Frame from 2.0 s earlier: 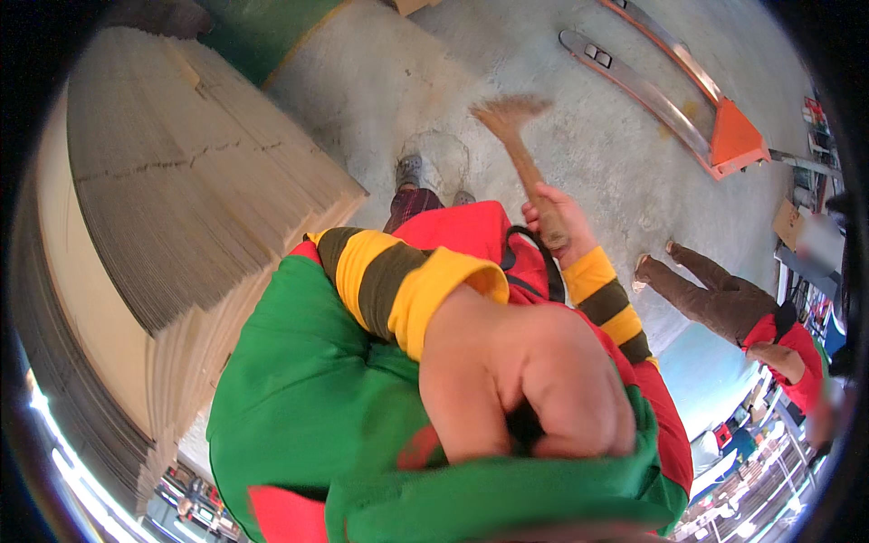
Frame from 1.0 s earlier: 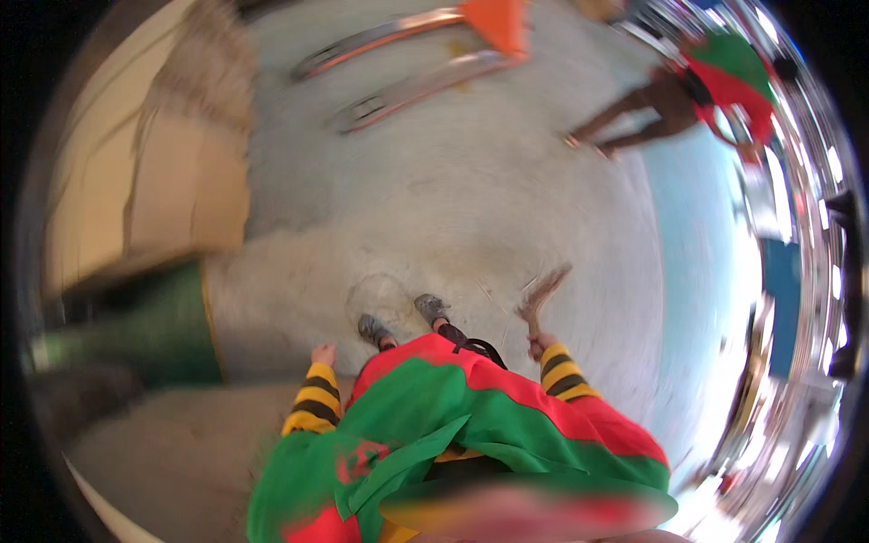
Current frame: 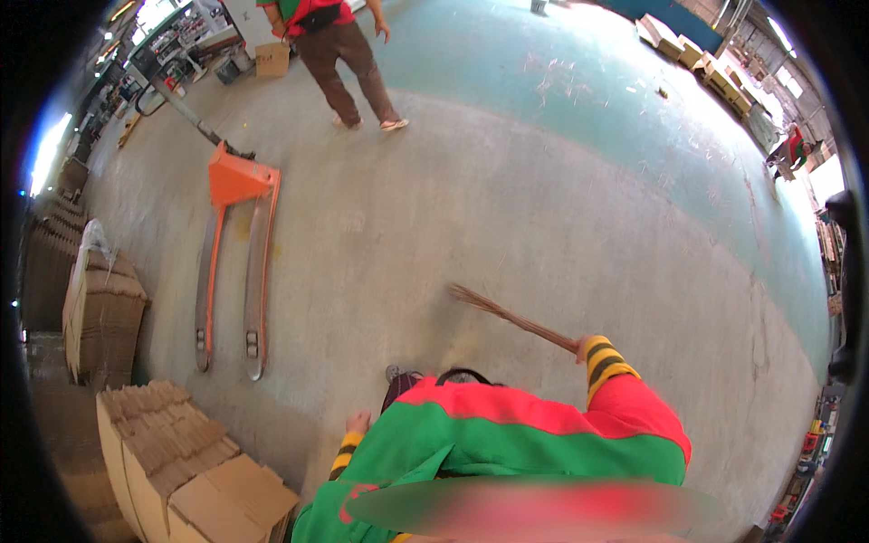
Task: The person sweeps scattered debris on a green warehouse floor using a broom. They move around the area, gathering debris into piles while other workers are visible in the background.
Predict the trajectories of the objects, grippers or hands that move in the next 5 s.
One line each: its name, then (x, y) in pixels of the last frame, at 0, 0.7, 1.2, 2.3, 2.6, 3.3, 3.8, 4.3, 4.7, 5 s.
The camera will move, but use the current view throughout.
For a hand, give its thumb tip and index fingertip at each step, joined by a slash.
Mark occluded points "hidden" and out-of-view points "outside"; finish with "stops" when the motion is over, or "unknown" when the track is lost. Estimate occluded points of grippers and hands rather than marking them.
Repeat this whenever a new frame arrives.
straw hand broom: (516, 320) (481, 197) (406, 203) (444, 74) (426, 81) (549, 77) (530, 137) (534, 116) (561, 69) (561, 90)
left hand: (370, 413)/(369, 417) (359, 262)/(358, 269) (370, 206)/(370, 213) (435, 15)/(438, 16) outside outside (529, 46)/(535, 51) (497, 46)/(494, 48) (523, 51)/(523, 55) (520, 59)/(519, 62)
right hand: (578, 364)/(572, 348) (505, 253)/(513, 249) (459, 211)/(458, 209) (478, 93)/(482, 96) (460, 91)/(463, 95) (542, 89)/(552, 97) (469, 116)/(472, 127) (506, 100)/(506, 101) (526, 65)/(526, 70) (510, 75)/(513, 83)

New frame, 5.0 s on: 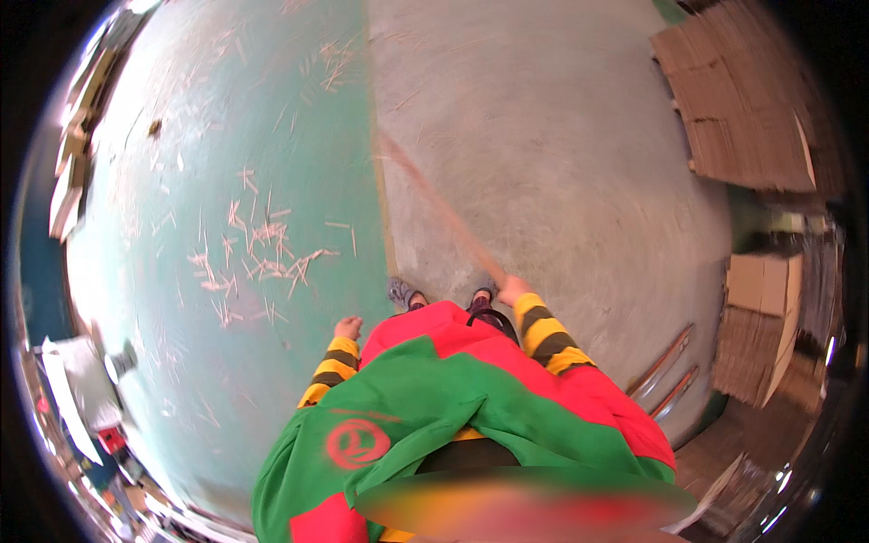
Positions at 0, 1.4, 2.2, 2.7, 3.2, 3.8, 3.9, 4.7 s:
straw hand broom: (445, 212) (543, 145) (616, 139) (656, 200) (642, 109) (571, 47) (600, 66) (513, 51)
left hand: (360, 317)/(358, 317) (421, 190)/(411, 189) (448, 99)/(440, 104) (493, 59)/(483, 62) (559, 49)/(550, 51) (539, 73)/(527, 76) (544, 78)/(532, 80) (485, 102)/(472, 110)
right hand: (501, 297)/(504, 286) (522, 196)/(521, 200) (609, 183)/(613, 183) (629, 187)/(628, 190) (623, 121)/(626, 129) (616, 103)/(612, 100) (631, 117)/(630, 115) (532, 94)/(534, 99)

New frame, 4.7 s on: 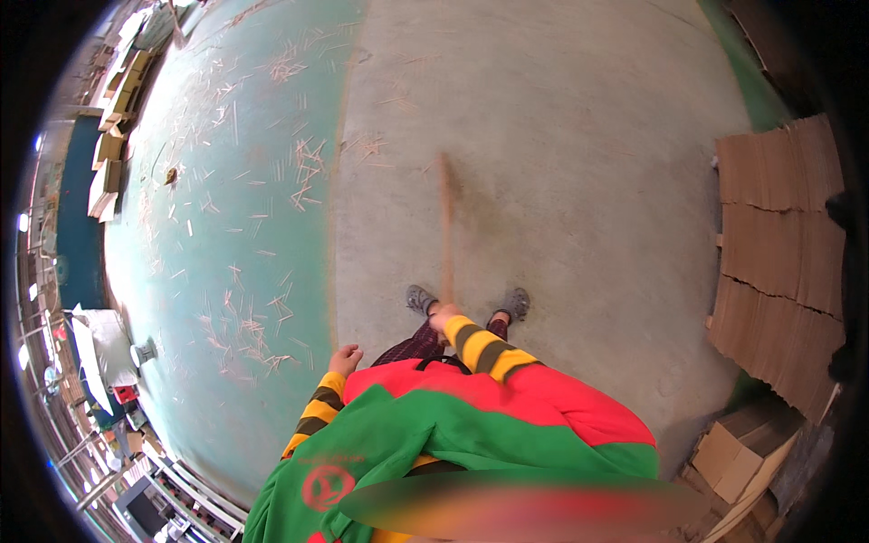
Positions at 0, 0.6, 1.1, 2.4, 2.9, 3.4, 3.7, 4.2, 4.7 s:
straw hand broom: (448, 233) (466, 243) (362, 284) (580, 119) (540, 71) (715, 159) (715, 148) (613, 39) (641, 26)
left hand: (361, 351)/(356, 346) (359, 339)/(359, 337) (358, 341)/(359, 342) (426, 233)/(417, 235) (443, 151)/(437, 158) (522, 20)/(517, 26) (546, 54)/(537, 57) (580, 36)/(568, 38) (556, 39)/(545, 45)
right hand: (440, 320)/(446, 319) (474, 321)/(480, 319) (412, 326)/(418, 318) (559, 180)/(560, 184) (592, 139)/(595, 133) (686, 155)/(688, 158) (688, 135)/(689, 137) (628, 74)/(625, 79) (670, 66)/(668, 68)

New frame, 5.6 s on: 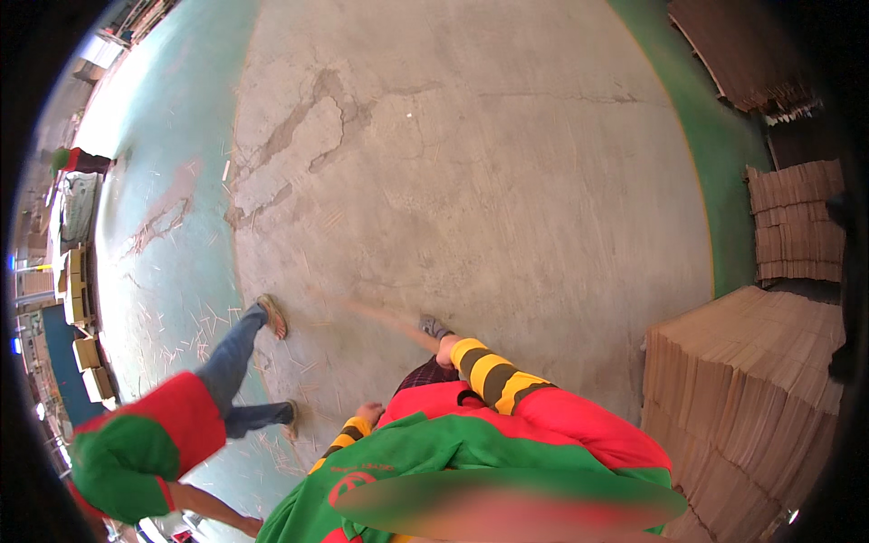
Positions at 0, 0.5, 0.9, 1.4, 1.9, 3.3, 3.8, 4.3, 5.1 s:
straw hand broom: (387, 322) (521, 212) (617, 187) (429, 170) (396, 145) (326, 95) (463, 23) (436, 18) (325, 60)
left hand: (381, 406)/(379, 400) (370, 328)/(369, 321) (406, 301)/(399, 300) (423, 266)/(414, 267) (386, 281)/(381, 285) (359, 142)/(356, 152) (363, 110)/(360, 119) (369, 114)/(366, 125) (376, 165)/(379, 178)
right hand: (449, 364)/(452, 357) (559, 304)/(564, 298) (577, 208)/(578, 210) (465, 239)/(467, 241) (483, 169)/(487, 167) (390, 82)/(393, 86) (476, 49)/(482, 53) (434, 47)/(438, 52) (376, 55)/(377, 55)

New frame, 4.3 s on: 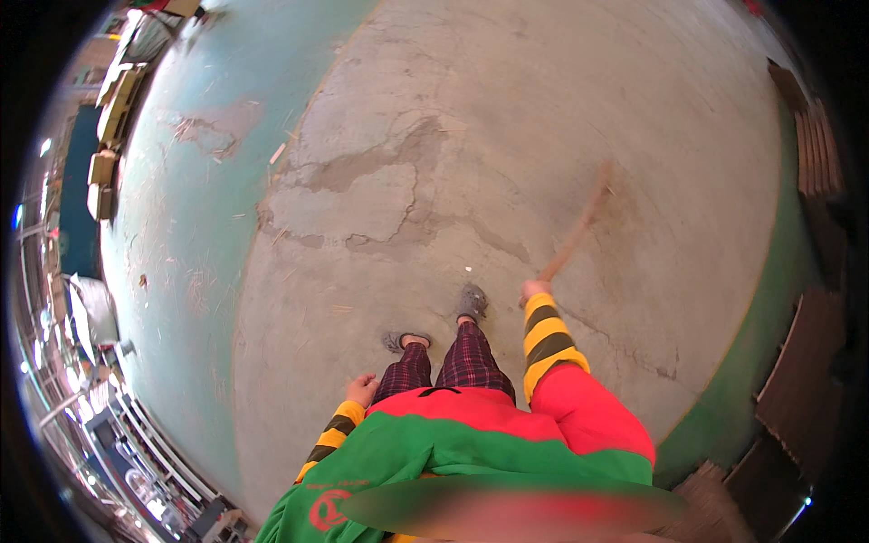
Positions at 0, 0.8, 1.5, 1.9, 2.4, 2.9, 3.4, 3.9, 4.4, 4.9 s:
straw hand broom: (576, 233) (380, 252) (254, 350) (272, 323) (269, 310) (293, 333) (227, 280) (300, 365) (212, 339) (295, 443)
left hand: (377, 381)/(373, 375) (363, 403)/(363, 401) (372, 424)/(378, 422) (381, 392)/(389, 391) (404, 377)/(414, 376) (402, 373)/(412, 374) (389, 374)/(402, 373) (368, 386)/(378, 385) (386, 406)/(398, 402) (284, 438)/(290, 436)
right hand: (528, 287)/(529, 290) (433, 314)/(434, 311) (288, 348)/(297, 345) (286, 302)/(296, 298) (269, 293)/(277, 290) (282, 286)/(284, 282) (240, 262)/(240, 259) (288, 321)/(293, 317) (223, 332)/(224, 323) (278, 417)/(285, 410)

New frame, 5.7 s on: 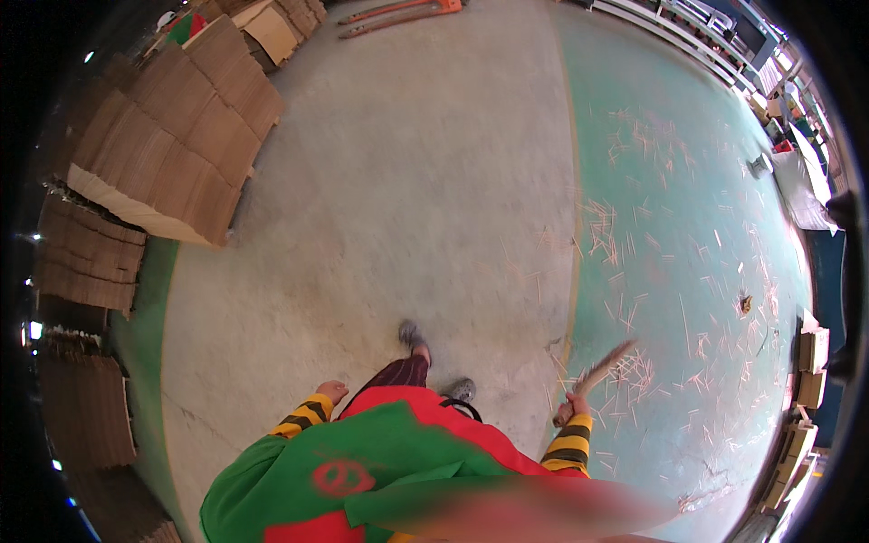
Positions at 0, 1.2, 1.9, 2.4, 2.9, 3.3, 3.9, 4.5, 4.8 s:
straw hand broom: (595, 376) (587, 292) (514, 201) (649, 251) (564, 142) (562, 151) (591, 165) (698, 222) (664, 153)
left hand: (346, 390)/(344, 386) (359, 283)/(360, 283) (428, 198)/(420, 201) (480, 171)/(474, 174) (488, 134)/(483, 137) (465, 113)/(460, 116) (533, 124)/(529, 128) (491, 146)/(483, 149) (510, 138)/(503, 142)
right hand: (567, 394)/(566, 400) (560, 318)/(562, 324) (526, 241)/(527, 238) (630, 268)/(630, 275) (555, 166)/(564, 174) (554, 168)/(556, 175) (587, 189)/(589, 196) (675, 210)/(673, 211) (653, 162)/(657, 166)

